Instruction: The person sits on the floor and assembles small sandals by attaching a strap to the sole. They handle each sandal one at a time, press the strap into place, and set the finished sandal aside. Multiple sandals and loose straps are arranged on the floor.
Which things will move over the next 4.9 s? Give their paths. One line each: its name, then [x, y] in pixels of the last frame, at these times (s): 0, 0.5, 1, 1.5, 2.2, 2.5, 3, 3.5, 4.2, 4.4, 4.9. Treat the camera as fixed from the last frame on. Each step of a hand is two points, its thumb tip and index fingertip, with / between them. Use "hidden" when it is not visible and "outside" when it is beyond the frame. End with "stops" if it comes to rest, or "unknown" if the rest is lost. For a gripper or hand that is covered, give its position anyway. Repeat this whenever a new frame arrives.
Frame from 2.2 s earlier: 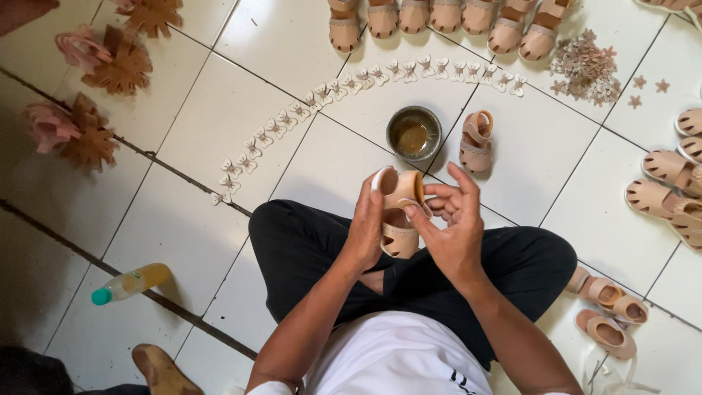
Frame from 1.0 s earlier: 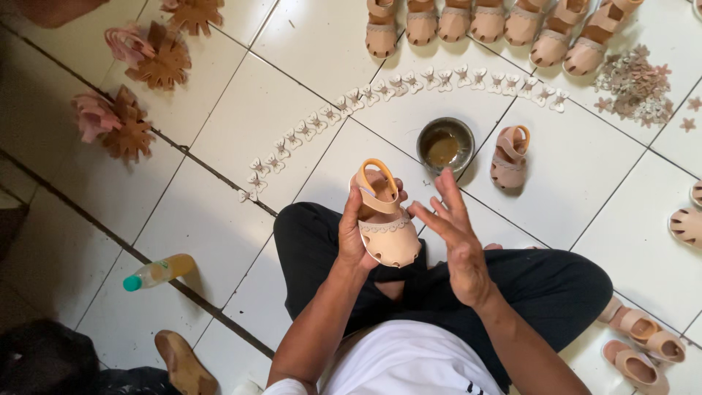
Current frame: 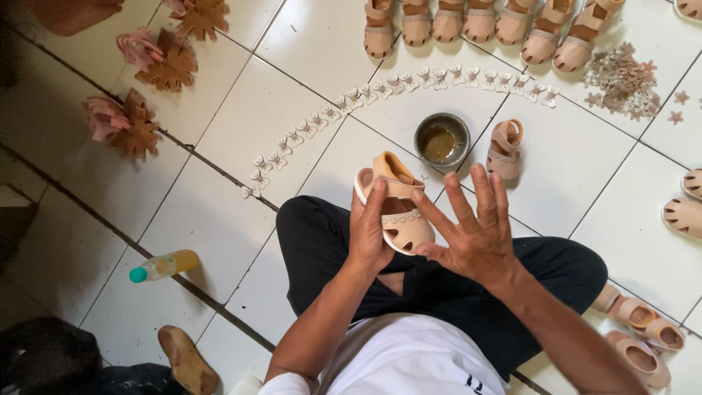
small peach sandal: [397, 206] [388, 214] [415, 220] [405, 220] [392, 250] [387, 195] [346, 32] outside hidden hidden hidden
small peach sandal: [505, 150] [505, 150] [512, 142] [498, 210] [467, 241] [423, 215] [355, 69] [351, 53] [345, 31] stops
small peach sandal: [660, 331] [660, 331] [660, 331] [660, 331] [660, 331] [660, 331] [660, 331] [660, 331] [660, 331] [660, 331] [675, 339]
small peach sandal: [638, 358] [638, 358] [638, 358] [638, 358] [638, 358] [638, 358] [638, 358] [638, 358] [638, 358] [638, 358] [603, 341]
left hand: [378, 182]/[385, 172] [374, 183]/[390, 178] [414, 188]/[438, 195] [441, 167]/[457, 176] [437, 212]/[446, 231] [379, 159]/[398, 159] [357, 194]/[379, 134] [355, 193]/[379, 139] [524, 231]/[536, 219] [604, 324]/[651, 328] [613, 310]/[656, 331]
right hand: [413, 248]/[415, 194] [459, 193]/[503, 150] [490, 158]/[559, 123] [529, 235]/[536, 164] [446, 279]/[419, 260] [420, 234]/[420, 176] [334, 42]/outside [316, 4]/outside [611, 322]/[681, 330] [650, 365]/outside [603, 338]/[656, 357]

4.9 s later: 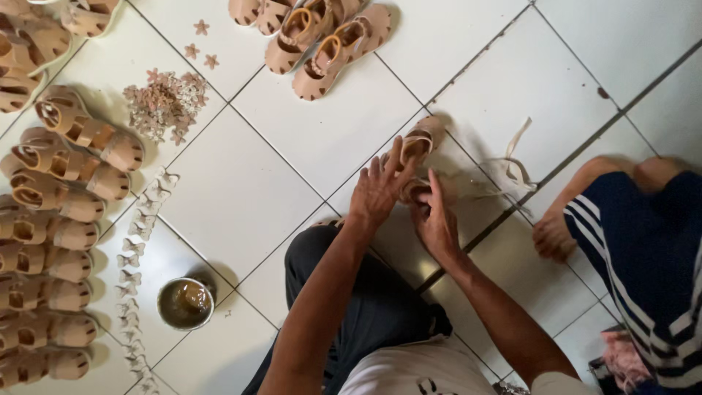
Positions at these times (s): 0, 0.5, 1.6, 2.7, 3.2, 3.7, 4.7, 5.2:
small peach sandal: [422, 138] [377, 128] [187, 217] stops
small peach sandal: hidden hidden [256, 153] outside outside outside outside outside
small peach sandal: [418, 193] [391, 211] [275, 197] [252, 214] stops
left hand: [387, 180]/[411, 154] [369, 178]/[366, 158] [226, 244]/[199, 231] outside/[194, 364] outside outside outside outside
right hand: [410, 202]/[434, 165] [350, 225]/[393, 181] [263, 184]/[225, 146] outside/[138, 381] outside outside outside outside

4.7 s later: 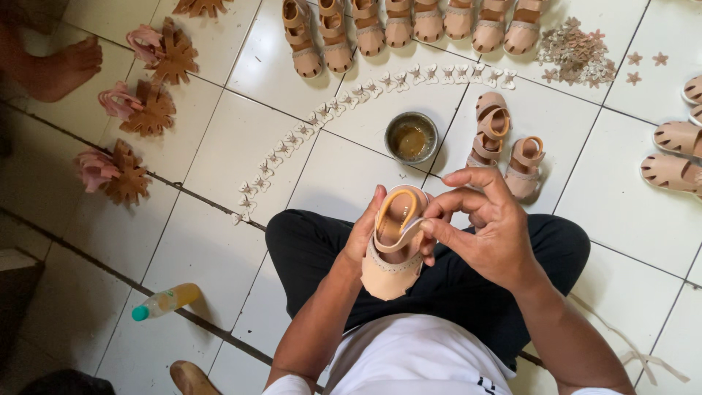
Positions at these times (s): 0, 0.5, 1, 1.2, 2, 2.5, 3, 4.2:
small peach sandal: [395, 244] [399, 244] [370, 218] [358, 210] [360, 202] [369, 221] [371, 214] [373, 221]
left hand: [376, 183]/[430, 209] [385, 200]/[427, 215] [343, 190]/[378, 187] [333, 187]/[363, 177] [323, 187]/[352, 163] [330, 205]/[357, 177] [340, 201]/[353, 177] [348, 199]/[365, 183]
right hand: [429, 226]/[446, 182] [426, 256]/[410, 203] [410, 163]/[419, 134] [399, 154]/[410, 130] [439, 211]/[390, 184] [445, 243]/[380, 205] [433, 240]/[384, 201] [420, 259]/[403, 205]

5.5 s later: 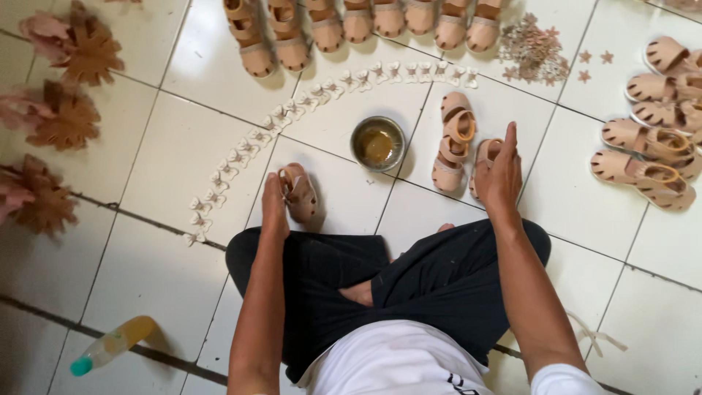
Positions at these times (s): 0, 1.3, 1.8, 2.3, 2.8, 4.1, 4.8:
small peach sandal: [487, 170] [377, 277] [379, 289] [386, 270] [367, 253] [380, 251] [310, 236]
left hand: [270, 165]/[283, 165] [339, 223]/[397, 215] [336, 239]/[398, 232] [348, 210]/[394, 205] [325, 189]/[375, 189] [356, 221]/[377, 203] [285, 220]/[310, 198]
right hand: [478, 160]/[514, 121] [410, 274]/[442, 223] [410, 266]/[429, 220] [402, 246]/[419, 194] [418, 270]/[441, 235] [402, 221]/[415, 185] [367, 162]/[378, 145]

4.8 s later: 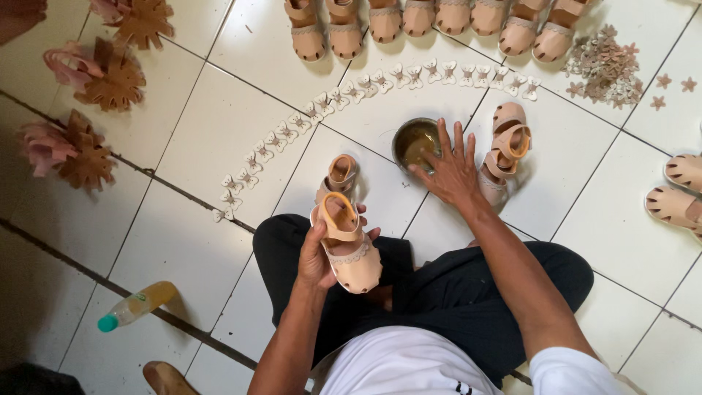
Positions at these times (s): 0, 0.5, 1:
small peach sandal: [348, 244] [375, 240] [386, 260]
left hand: [321, 220]/[347, 199] [341, 219]/[366, 194] [355, 235]/[378, 207]
right hand: [407, 165]/[420, 148] [490, 273]/[410, 233] [483, 297]/[404, 248]

